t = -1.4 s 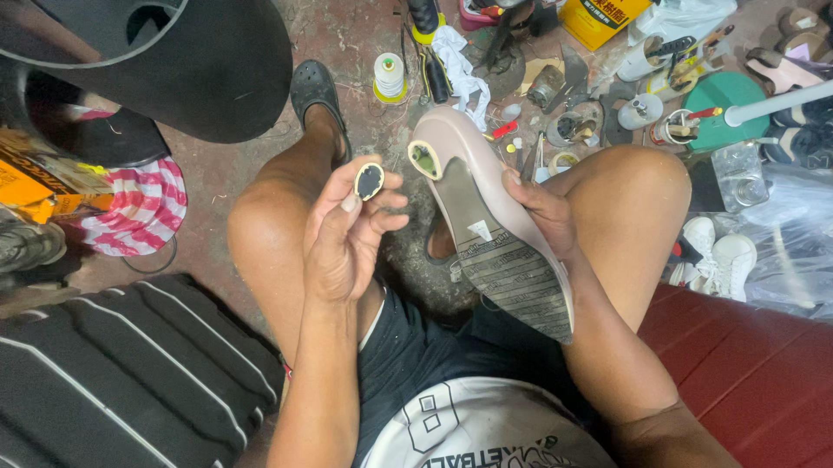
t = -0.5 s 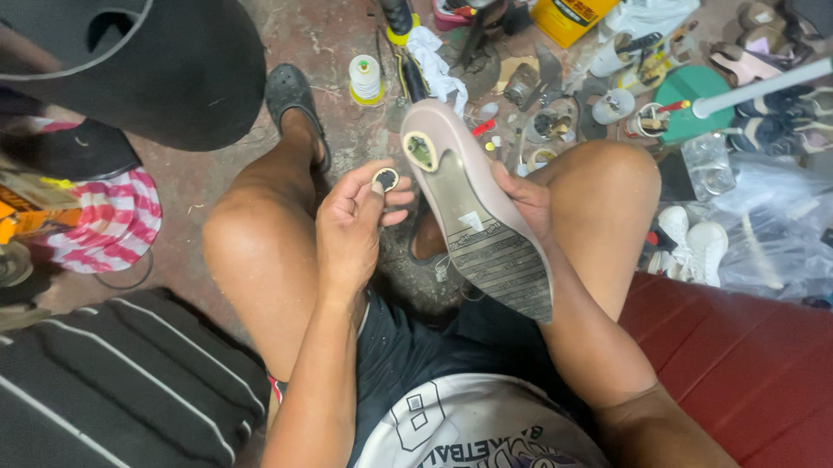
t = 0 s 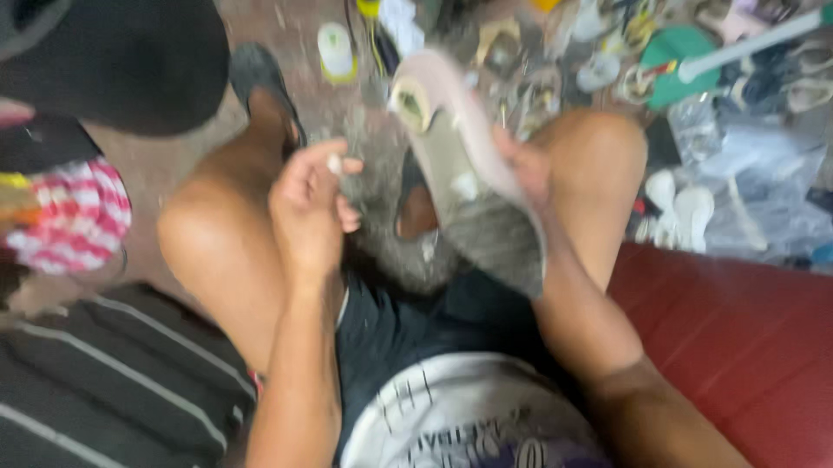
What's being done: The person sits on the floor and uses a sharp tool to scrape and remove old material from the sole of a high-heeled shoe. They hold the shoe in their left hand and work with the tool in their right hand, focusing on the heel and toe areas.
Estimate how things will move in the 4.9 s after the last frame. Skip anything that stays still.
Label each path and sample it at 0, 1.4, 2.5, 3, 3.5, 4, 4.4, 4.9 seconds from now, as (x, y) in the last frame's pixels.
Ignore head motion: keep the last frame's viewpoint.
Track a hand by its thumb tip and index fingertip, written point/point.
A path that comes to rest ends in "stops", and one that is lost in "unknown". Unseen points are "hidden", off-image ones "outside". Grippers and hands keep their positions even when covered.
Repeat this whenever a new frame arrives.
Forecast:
pink high-heeled shoe: (466, 162) (458, 152) (409, 177) (396, 190) (396, 197) (401, 179) (404, 188) (391, 211)
dark rubber outsole: (479, 208) (434, 166) (385, 186) (335, 202) (259, 218) (209, 238) (258, 187) (232, 160)
flat metal knife: hidden (504, 114) (445, 137) (435, 143) (432, 150) (447, 137) (432, 134) (425, 167)
left hand: (333, 161)/(342, 151) (477, 292)/(432, 189) (341, 233)/(362, 226) (249, 203)/(297, 205) (115, 248)/(189, 220) (50, 298)/(141, 260) (151, 201)/(199, 161) (78, 111)/(171, 111)
right hand: (495, 125)/(460, 110) (480, 94)/(454, 87) (420, 131)/(394, 124) (408, 145)/(387, 143) (408, 162)/(380, 144) (425, 139)/(397, 127) (411, 144)/(376, 156) (403, 183)/(375, 187)

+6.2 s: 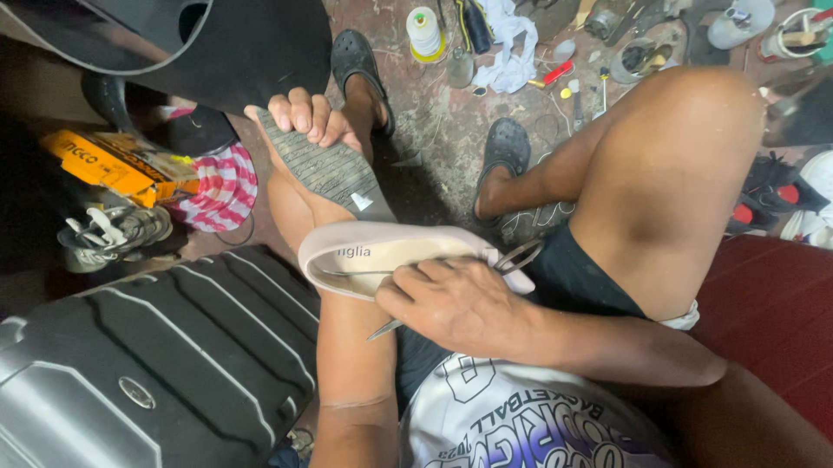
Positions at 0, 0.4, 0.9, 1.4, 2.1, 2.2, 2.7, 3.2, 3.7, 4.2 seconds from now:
pink high-heeled shoe: (404, 257) (407, 259) (429, 240) (455, 238) (468, 226) (468, 227) (474, 206) (479, 188) (486, 182) (470, 202)
dark rubber outsole: (328, 169) (333, 173) (296, 192) (348, 192) (313, 143) (251, 124) (301, 238) (353, 230) (350, 215) hidden
flat metal knife: (449, 294) (454, 295) (487, 254) (492, 224) (495, 208) (496, 206) (504, 178) (508, 164) (521, 156) (511, 194)
left hand: (250, 111)/(287, 127) (251, 118)/(289, 133) (178, 173)/(237, 164) (257, 130)/(289, 148) (179, 103)/(208, 114) (139, 137)/(170, 142) (255, 198)/(260, 207) (330, 174)/(330, 188) (320, 175)/(327, 175) (466, 196)/(429, 135)
right hand: (411, 310)/(398, 292) (416, 307)/(404, 292) (449, 244)/(421, 233) (475, 228)/(441, 191) (463, 254)/(448, 188) (469, 251)/(448, 195) (472, 212)/(451, 175) (477, 192)/(458, 157) (490, 195)/(474, 152) (472, 240)/(451, 162)

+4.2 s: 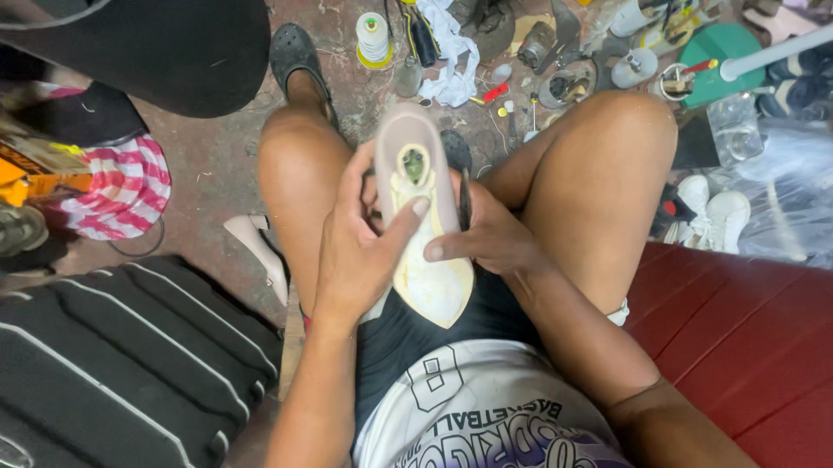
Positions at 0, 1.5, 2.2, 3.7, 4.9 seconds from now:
pink high-heeled shoe: (423, 214) (363, 165) (402, 158) stops
flat metal knife: (465, 208) (500, 207) (522, 168) (517, 187) (499, 162)
left hand: (421, 208)/(381, 142) (354, 157)/(350, 106) (399, 153)/(394, 101) stops
right hand: (428, 254)/(401, 172) (496, 134)/(459, 144) (512, 140)/(513, 156) (475, 194)/(469, 178) (456, 185)/(458, 171)

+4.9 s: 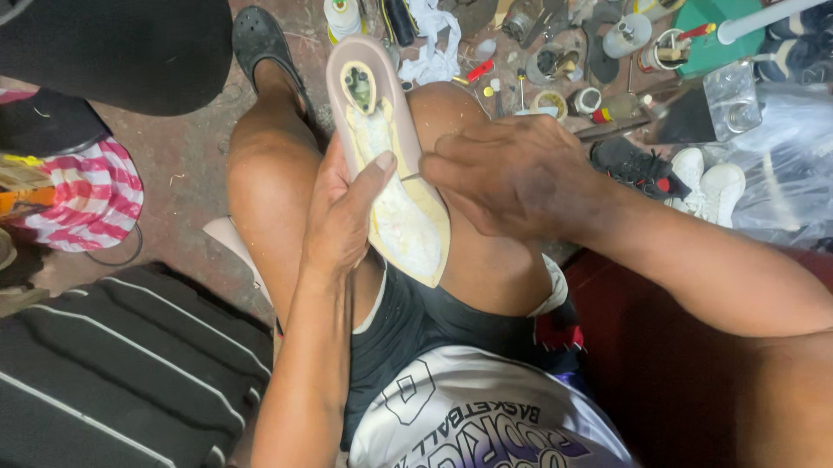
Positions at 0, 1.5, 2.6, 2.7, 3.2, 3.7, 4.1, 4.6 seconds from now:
pink high-heeled shoe: (388, 162) (378, 152) (375, 151) (374, 151) (375, 146) (370, 148) (361, 150) (359, 148)
flat metal knife: (488, 169) (530, 200) (532, 207) (537, 193) (530, 189) (534, 203) (535, 184) (529, 188)
left hand: (389, 162)/(380, 108) (375, 146)/(368, 104) (370, 145)/(360, 104) (369, 144)/(359, 105) (372, 143)/(362, 101) (367, 140)/(357, 102) (382, 155)/(356, 105) (376, 151)/(349, 100)
right hand: (445, 194)/(446, 180) (468, 221)/(452, 195) (471, 225)/(451, 199) (470, 214)/(453, 185) (470, 207)/(453, 182) (470, 220)/(458, 200) (459, 198)/(462, 179) (454, 203)/(453, 188)

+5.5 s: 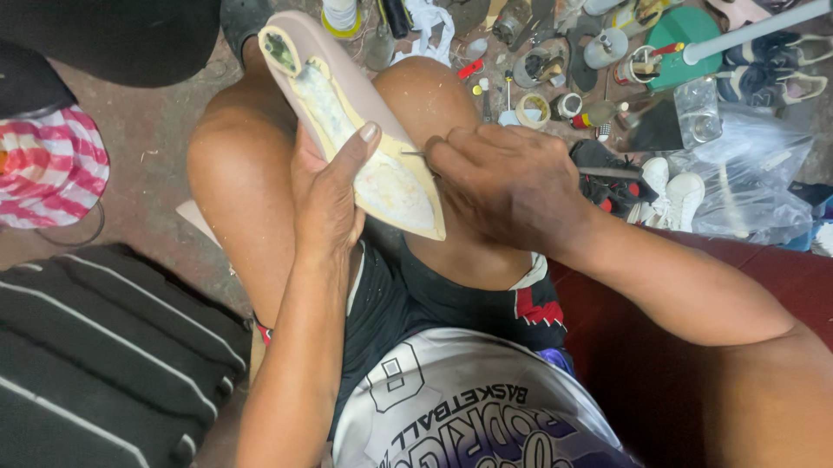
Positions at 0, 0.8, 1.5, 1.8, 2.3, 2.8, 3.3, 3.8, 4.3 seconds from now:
pink high-heeled shoe: (354, 126) (358, 126) (359, 130) (356, 118) (345, 106) stops
flat metal knife: (518, 164) (517, 160) (525, 177) (536, 181) (520, 143) (521, 134) (518, 155) (525, 187) (523, 175)
left hand: (371, 133)/(344, 80) (380, 136)/(349, 84) (378, 134)/(351, 82) (365, 118)/(344, 70) (371, 111)/(339, 66) (368, 106)/(342, 66) (362, 100)/(335, 62) stops
right hand: (443, 182)/(445, 162) (447, 183)/(445, 162) (462, 196)/(452, 176) (467, 201)/(451, 176) (450, 157)/(447, 140) (446, 153)/(446, 137) (443, 171)/(443, 153) (458, 197)/(450, 177) (473, 193)/(461, 167)

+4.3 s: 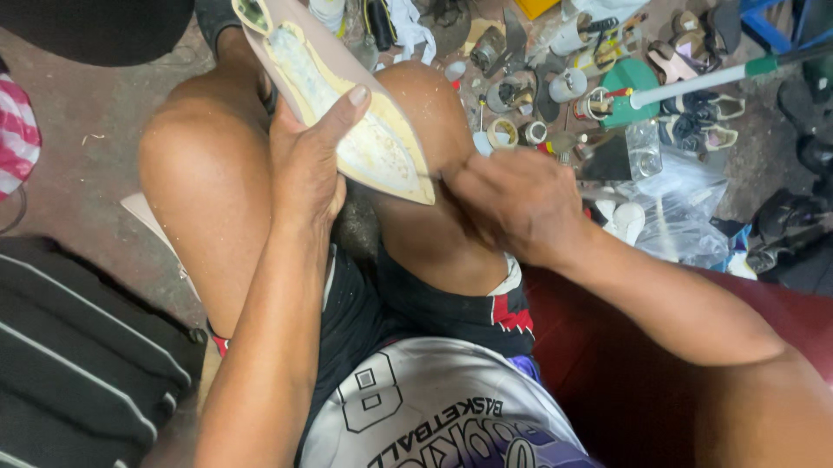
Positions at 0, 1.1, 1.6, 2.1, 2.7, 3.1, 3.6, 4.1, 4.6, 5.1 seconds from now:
pink high-heeled shoe: (338, 99) (334, 96) (331, 98) (334, 94) (323, 86) (338, 102) (383, 193) (407, 237) (409, 235) (413, 231)
flat metal knife: (514, 186) (516, 209) (507, 172) (516, 175) (512, 204) (484, 168) (504, 137) (484, 160) (495, 191) (495, 191)
left hand: (362, 97)/(332, 52) (357, 94)/(328, 50) (363, 100)/(323, 50) (353, 93)/(322, 47) (332, 83)/(317, 49) (304, 87)/(331, 61) (412, 309)/(408, 288) (417, 208)/(397, 158) (420, 208)/(401, 152) (422, 210)/(404, 154)
right hand: (463, 200)/(456, 173) (449, 217)/(450, 204) (444, 185)/(443, 168) (464, 188)/(453, 170) (451, 203)/(449, 194) (445, 184)/(447, 151) (469, 152)/(459, 154) (472, 163)/(479, 148) (439, 179)/(445, 170) (443, 178)/(448, 167)

